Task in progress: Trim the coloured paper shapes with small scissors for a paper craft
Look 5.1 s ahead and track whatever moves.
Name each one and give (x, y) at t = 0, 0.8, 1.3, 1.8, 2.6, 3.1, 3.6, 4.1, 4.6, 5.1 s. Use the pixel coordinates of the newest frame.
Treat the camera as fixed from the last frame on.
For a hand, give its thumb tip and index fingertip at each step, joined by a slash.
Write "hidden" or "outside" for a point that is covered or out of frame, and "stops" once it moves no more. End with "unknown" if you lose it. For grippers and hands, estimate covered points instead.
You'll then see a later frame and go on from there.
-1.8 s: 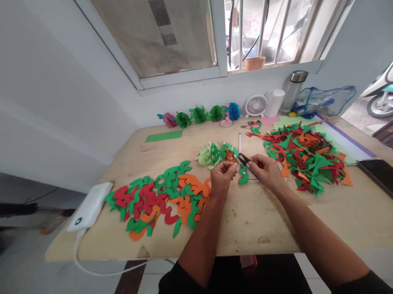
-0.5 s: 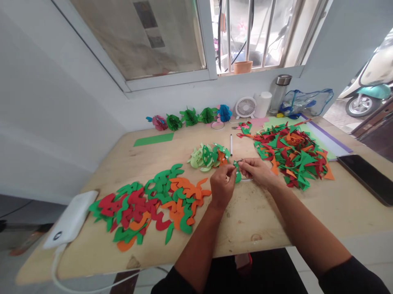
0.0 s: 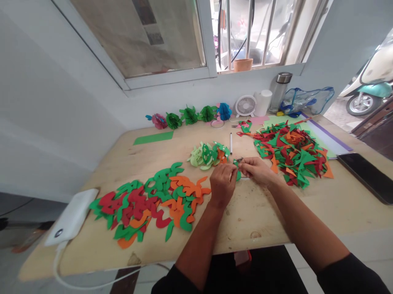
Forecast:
green curved paper shape with white dots: (238, 171) (236, 171) (229, 161) (228, 160) (233, 152) (231, 154) (235, 151) stops
left hand: (236, 170)/(238, 169) (233, 180)/(235, 181) (232, 167)/(230, 170) (233, 166)/(232, 169) (230, 164)/(232, 164) (228, 164)/(229, 166) (230, 166)/(233, 167) (231, 167)/(234, 167) stops
right hand: (238, 167)/(244, 173) (241, 160)/(245, 167) (237, 162)/(240, 169) (235, 164)/(236, 169) (236, 164)/(239, 171) (236, 163)/(237, 167) (237, 164)/(235, 165) (236, 165)/(235, 166) stops

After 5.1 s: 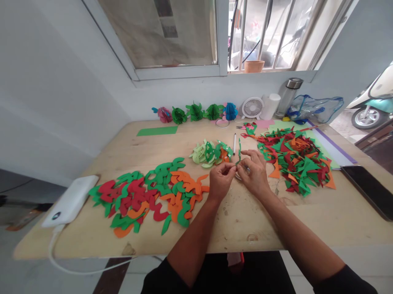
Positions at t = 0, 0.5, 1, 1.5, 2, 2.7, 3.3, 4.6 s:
small blue-handled scissors: hidden hidden hidden hidden hidden hidden (264, 182) (249, 166)
green curved paper shape with white dots: (239, 152) (239, 153) (237, 153) (239, 154) (238, 156) (232, 155) (229, 157) (238, 196)
left hand: (236, 169)/(238, 170) (235, 168)/(236, 171) (236, 168)/(235, 169) (234, 166)/(234, 167) (237, 165)/(236, 170) (235, 166)/(230, 159) (233, 167)/(232, 161) (240, 187)/(240, 191)
right hand: (239, 167)/(239, 169) (238, 167)/(238, 170) (238, 167)/(239, 169) (243, 159)/(240, 158) (240, 164)/(240, 159) (240, 167)/(237, 165) (235, 172)/(235, 176) (248, 169)/(250, 165)

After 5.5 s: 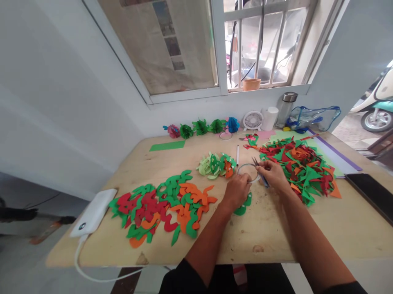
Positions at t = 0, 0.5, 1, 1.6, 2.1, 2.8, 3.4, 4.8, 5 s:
left hand: (250, 185)/(251, 184) (247, 176)/(245, 173) (245, 175)/(245, 167) (245, 175)/(245, 166) (246, 177)/(246, 168) (246, 176)/(246, 168) (245, 176)/(245, 168) (244, 175)/(244, 168) (246, 178)/(249, 169)
right hand: (256, 168)/(259, 166) (262, 161)/(260, 166) (253, 173)/(251, 171) (253, 174)/(250, 172) (254, 173)/(250, 173) (253, 174)/(250, 174) (255, 173)/(252, 172) (253, 176)/(251, 172) (253, 175)/(252, 169)

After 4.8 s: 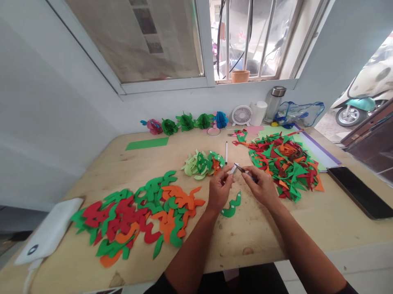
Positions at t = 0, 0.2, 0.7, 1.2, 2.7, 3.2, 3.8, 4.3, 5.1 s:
small blue-handled scissors: (244, 171) (246, 170) (243, 173) (238, 179) (246, 175) hidden hidden hidden hidden
green curved paper shape with white dots: (232, 207) (232, 207) (232, 207) (232, 207) (232, 207) (232, 207) (231, 207) (228, 193) (231, 183)
thin white tape roll: (233, 171) (236, 173) (241, 182) stops
left hand: (233, 176)/(234, 167) (236, 178)/(239, 169) (229, 172)/(229, 167) (230, 174)/(229, 174) (228, 172)/(228, 174) (226, 173)/(224, 172) (227, 174)/(226, 172) (232, 176)/(228, 170) (231, 178)/(226, 166)
right hand: (243, 176)/(241, 172) (243, 175)/(243, 168) (242, 179)/(240, 171) (237, 185)/(235, 177) (245, 176)/(245, 175) (245, 191)/(238, 191) (242, 196)/(238, 193) (238, 185)/(237, 186) (236, 172)/(235, 169)

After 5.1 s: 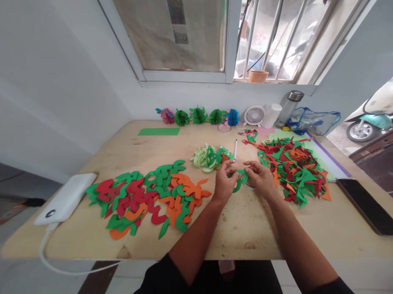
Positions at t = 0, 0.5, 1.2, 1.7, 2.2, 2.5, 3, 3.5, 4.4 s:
green curved paper shape with white dots: (241, 178) (248, 180) (241, 174) (243, 181) (241, 187) (240, 187) (239, 184) (237, 183) (236, 181)
left hand: (240, 174)/(236, 163) (249, 180)/(246, 169) (236, 174)/(233, 158) (239, 176)/(236, 161) (240, 176)/(234, 161) (240, 177)/(235, 160) (237, 173)/(230, 162) stops
right hand: (246, 169)/(244, 166) (248, 169)/(247, 171) (250, 167)/(250, 168) (246, 174)/(249, 160) (243, 176)/(245, 160) (243, 175)/(244, 160) (242, 175)/(244, 162) (241, 175)/(239, 171) (239, 177)/(236, 171)

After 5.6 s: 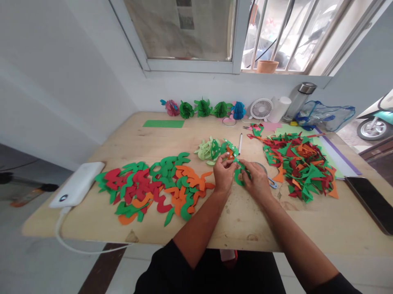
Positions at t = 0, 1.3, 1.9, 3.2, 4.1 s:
right hand: (243, 172)/(238, 161) (247, 166)/(242, 161) (245, 169)/(238, 163) (245, 170)/(236, 162) (247, 166)/(244, 167)

